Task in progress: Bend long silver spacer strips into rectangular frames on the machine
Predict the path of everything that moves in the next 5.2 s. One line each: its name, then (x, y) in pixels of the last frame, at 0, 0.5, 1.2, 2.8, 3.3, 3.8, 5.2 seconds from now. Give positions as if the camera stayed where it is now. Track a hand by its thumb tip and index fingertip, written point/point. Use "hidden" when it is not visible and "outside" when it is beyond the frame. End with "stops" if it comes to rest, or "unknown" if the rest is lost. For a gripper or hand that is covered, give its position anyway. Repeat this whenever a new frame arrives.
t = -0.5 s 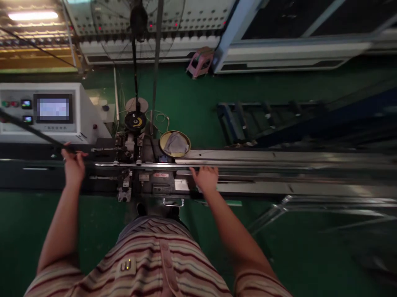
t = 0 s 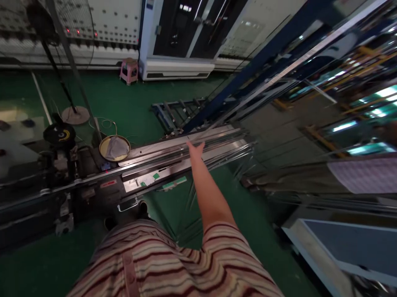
rectangular silver spacer frame: (143, 163) (137, 168) (60, 204) (187, 147) (181, 158) (133, 171) (56, 201)
right hand: (185, 142)/(197, 141) (158, 154)/(154, 158) (78, 187)/(76, 192) (222, 125)/(235, 117) unknown

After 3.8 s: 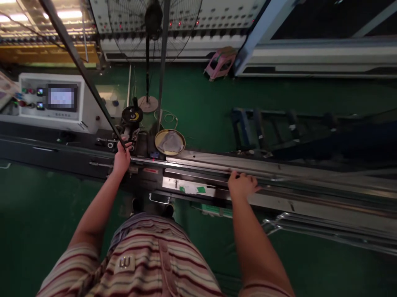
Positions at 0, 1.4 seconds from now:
rectangular silver spacer frame: (180, 166) (113, 159)
left hand: (129, 150)/(125, 138) (69, 185)/(62, 181)
right hand: (236, 173)/(240, 175) (129, 152)/(128, 155)

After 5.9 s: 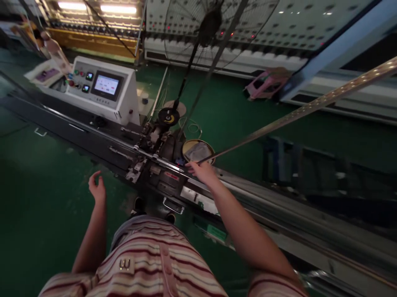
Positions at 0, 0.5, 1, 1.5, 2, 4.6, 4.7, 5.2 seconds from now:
rectangular silver spacer frame: (164, 163) (125, 146) (152, 128) (262, 190) (331, 228) (108, 141) (108, 144) (139, 234)
left hand: (100, 177)/(100, 173) (77, 175)/(77, 171) (98, 140)/(90, 136) (186, 153)/(167, 134) (241, 175)/(235, 154) (83, 177)/(83, 173) (78, 187)/(78, 182) (83, 251)/(84, 237)
right hand: (190, 163)/(185, 166) (139, 142)/(136, 145) (137, 136)/(131, 139) (374, 199)/outside outside (119, 133)/(116, 137) (123, 136)/(121, 138) (176, 230)/(169, 231)

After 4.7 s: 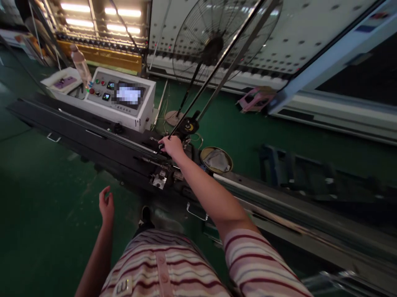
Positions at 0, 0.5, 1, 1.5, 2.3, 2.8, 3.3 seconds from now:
rectangular silver spacer frame: (146, 148) (189, 245) (149, 280) outside outside hidden hidden
left hand: (111, 194)/(109, 188) (137, 267)/(133, 251) outside outside outside outside unknown
right hand: (163, 140)/(158, 143) (231, 238)/(222, 240) outside outside unknown

